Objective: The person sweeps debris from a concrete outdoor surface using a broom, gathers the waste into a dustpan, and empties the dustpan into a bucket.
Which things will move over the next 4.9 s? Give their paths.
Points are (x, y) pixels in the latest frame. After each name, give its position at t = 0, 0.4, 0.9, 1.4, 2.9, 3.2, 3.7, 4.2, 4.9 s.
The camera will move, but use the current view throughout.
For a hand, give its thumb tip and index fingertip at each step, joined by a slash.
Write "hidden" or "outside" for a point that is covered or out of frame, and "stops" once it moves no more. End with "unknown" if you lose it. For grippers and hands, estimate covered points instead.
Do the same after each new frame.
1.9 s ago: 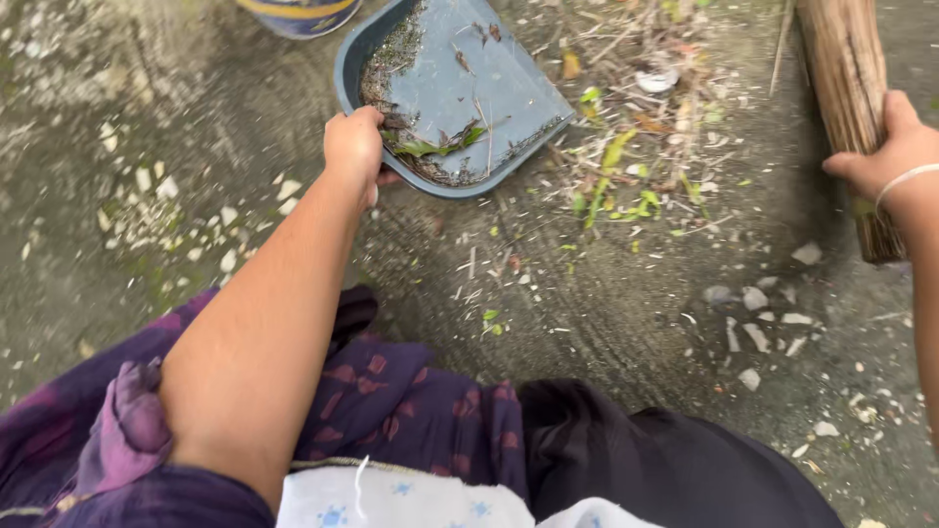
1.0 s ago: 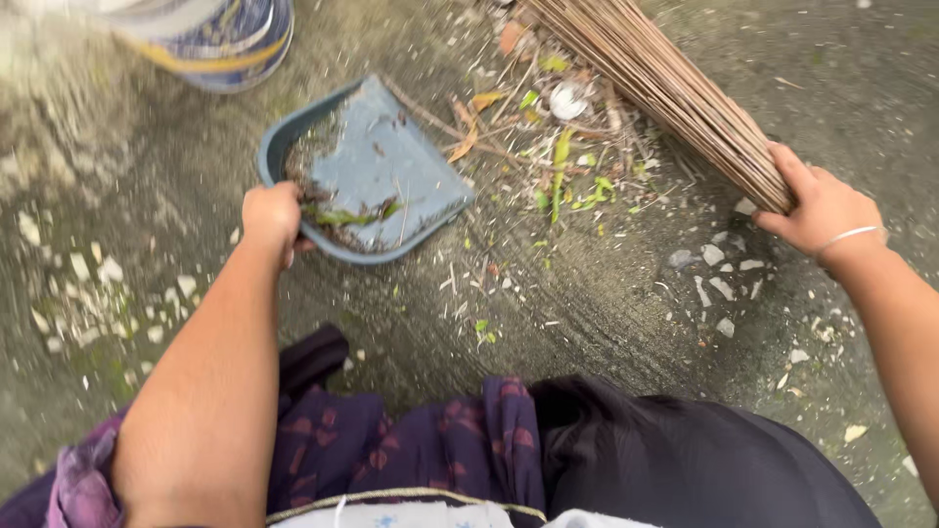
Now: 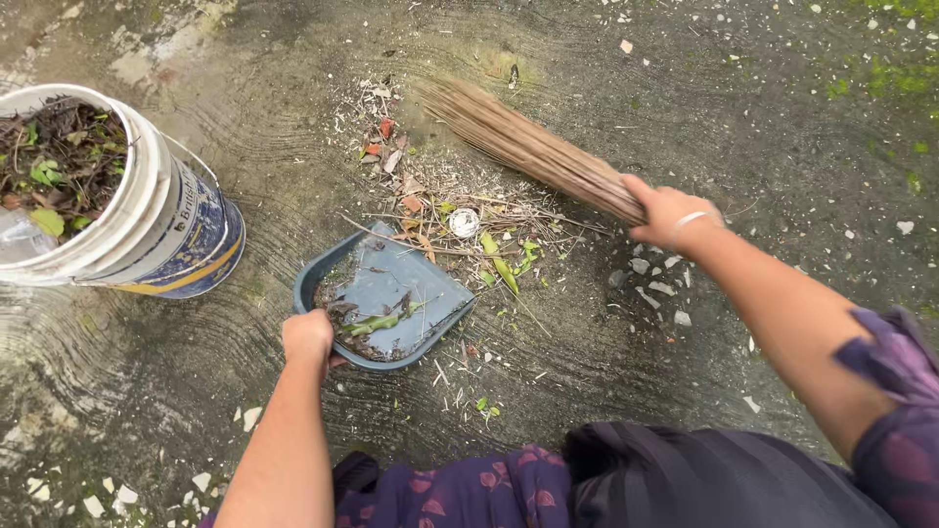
blue-grey plastic dustpan: (381, 298) (366, 301) (393, 291) (391, 305) (461, 257) (463, 257) (273, 198) (17, 235) (93, 154)
brown stick broom: (555, 161) (533, 216) (663, 232) (491, 275) (493, 191) stops
white bucket with blue and yellow label: (110, 198) (110, 198) (110, 198) (110, 198) (110, 198) (110, 198) (110, 198) (110, 198) (334, 182)
pile of twigs and leaves: (462, 227) (450, 251) (474, 247) (424, 273) (463, 243) (466, 238) (294, 178) (70, 209) (149, 132)
left hand: (321, 316)/(327, 321) (304, 318)/(311, 325) (334, 298)/(337, 312) (337, 324)/(345, 335) (405, 294)/(407, 293) (408, 286)/(411, 285) (171, 227)/(185, 224) outside outside/(4, 193)
right hand: (633, 240)/(622, 183) (656, 250)/(608, 202) (695, 346)/(712, 295) (563, 380)/(560, 314) (580, 316)/(617, 251) (523, 215)/(550, 165) (321, 95)/(321, 75) (207, 165)/(247, 165) (352, 169)/(360, 179)

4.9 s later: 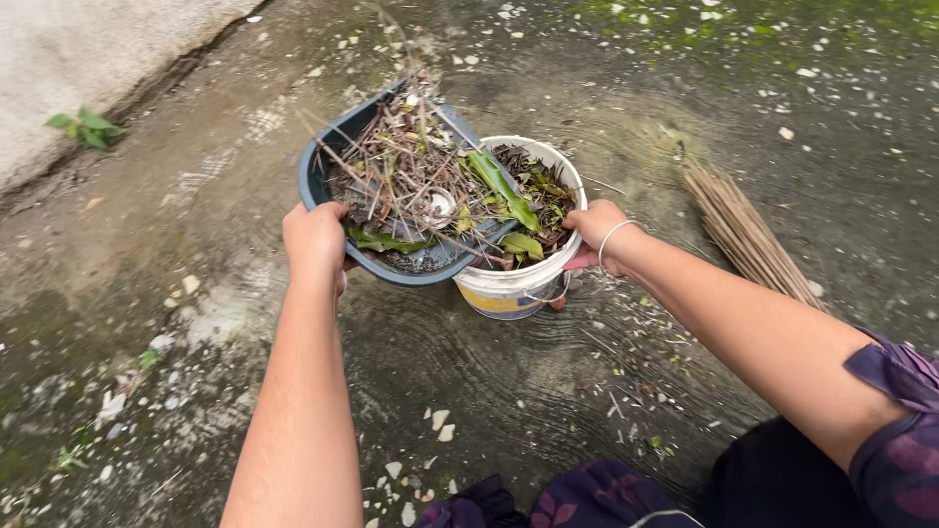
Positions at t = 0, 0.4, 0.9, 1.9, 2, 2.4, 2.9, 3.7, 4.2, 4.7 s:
blue-grey plastic dustpan: (406, 186) (480, 188) (483, 192) (486, 193) (483, 187) (482, 172) (485, 144) (568, 175) (469, 127) (351, 104)
white bucket with blue and yellow label: (521, 227) (530, 250) stops
pile of twigs and leaves: (418, 173) (520, 195) (507, 193) (538, 196) (543, 195) (536, 203) (537, 219) (591, 246) stops
left hand: (339, 208)/(343, 207) (416, 192)/(418, 195) (429, 182)/(420, 179) (440, 169)/(433, 170) (434, 159)/(428, 159) (434, 141)/(414, 124) (442, 130)/(413, 84) (522, 162)/(530, 99) (394, 113)/(394, 48) (281, 138)/(280, 126)
right hand: (565, 219)/(562, 227) (592, 200)/(602, 177) (506, 244)/(526, 169) (525, 248)/(549, 241) (527, 251)/(557, 242) (527, 261)/(536, 256) (545, 269)/(543, 264) (573, 223)/(572, 213) (618, 202)/(622, 202) (533, 206)/(564, 140)

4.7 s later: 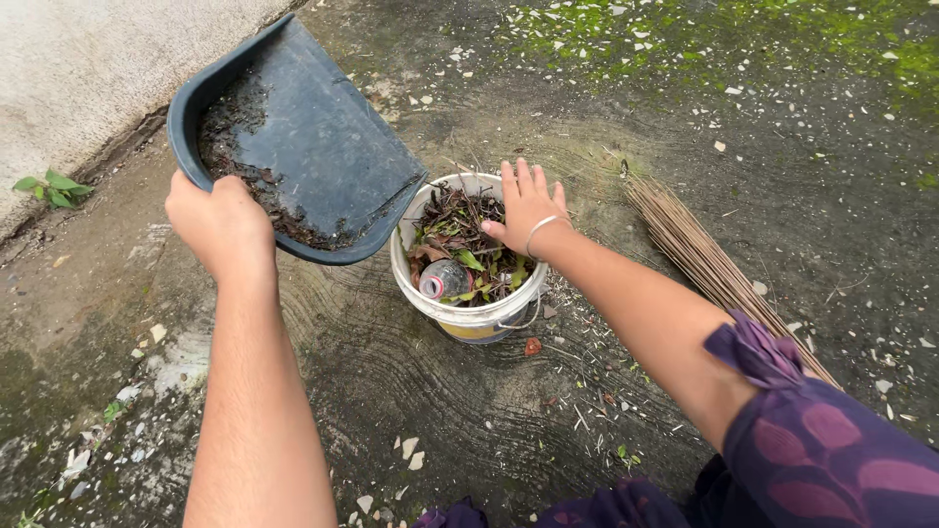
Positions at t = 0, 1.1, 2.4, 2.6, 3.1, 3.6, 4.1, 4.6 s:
blue-grey plastic dustpan: (293, 147) (365, 163) (292, 177) (300, 184) (452, 128) (453, 160) (484, 189) (555, 353)
brown stick broom: (719, 274) (719, 274) (719, 274) (719, 274) (742, 297) (740, 280) (751, 265) (731, 267)
white bucket with blue and yellow label: (469, 257) (469, 257) (338, 278) (342, 283) (325, 235) stops
pile of twigs and leaves: (467, 235) (484, 259) hidden hidden (320, 209) stops
left hand: (227, 182)/(227, 172) (294, 178)/(288, 158) (233, 226)/(226, 220) (237, 228)/(231, 224) (388, 171)/(380, 156) (423, 185)/(425, 179) (444, 214)/(450, 210) (503, 344)/(504, 345)
right hand: (484, 227)/(508, 163) (486, 249)/(498, 227) (385, 219)/(368, 235) (376, 222)/(359, 246) (704, 292)/(729, 266) (761, 357)/(788, 337) (737, 334)/(755, 306) (742, 330)/(725, 322)

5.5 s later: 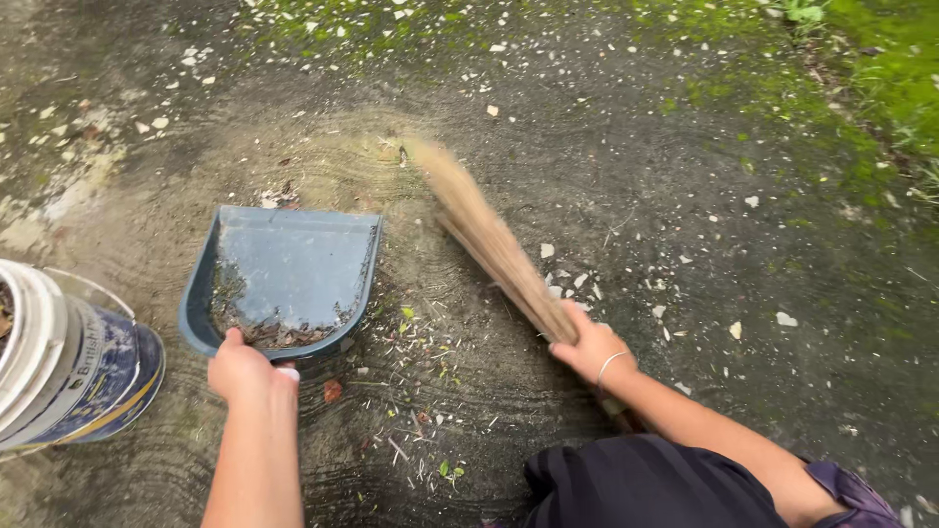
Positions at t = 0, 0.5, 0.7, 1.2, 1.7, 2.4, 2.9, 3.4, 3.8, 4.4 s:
blue-grey plastic dustpan: (286, 282) (306, 244) (276, 236) (256, 253) (271, 239) (225, 296) (210, 328) (226, 296) (220, 300) (257, 254)
brown stick broom: (506, 264) (500, 312) (513, 261) (453, 294) (484, 190) (451, 69) (337, 150) (374, 114) (385, 214) (434, 243)
left hand: (236, 328)/(237, 323) (248, 292)/(250, 285) (217, 291)/(220, 286) (198, 301)/(206, 292) (214, 300)/(216, 300) (206, 359)/(194, 367) (188, 402)/(173, 401) (189, 373)/(186, 370) (182, 375)/(179, 373) (215, 315)/(208, 313)
right hand: (559, 349)/(569, 303) (558, 385)/(569, 334) (568, 343)/(586, 299) (536, 368)/(545, 317) (542, 245)/(556, 210) (494, 140)/(501, 106) (427, 201)/(398, 177) (467, 175)/(442, 138) (471, 239)/(434, 215) (501, 280)/(470, 242)

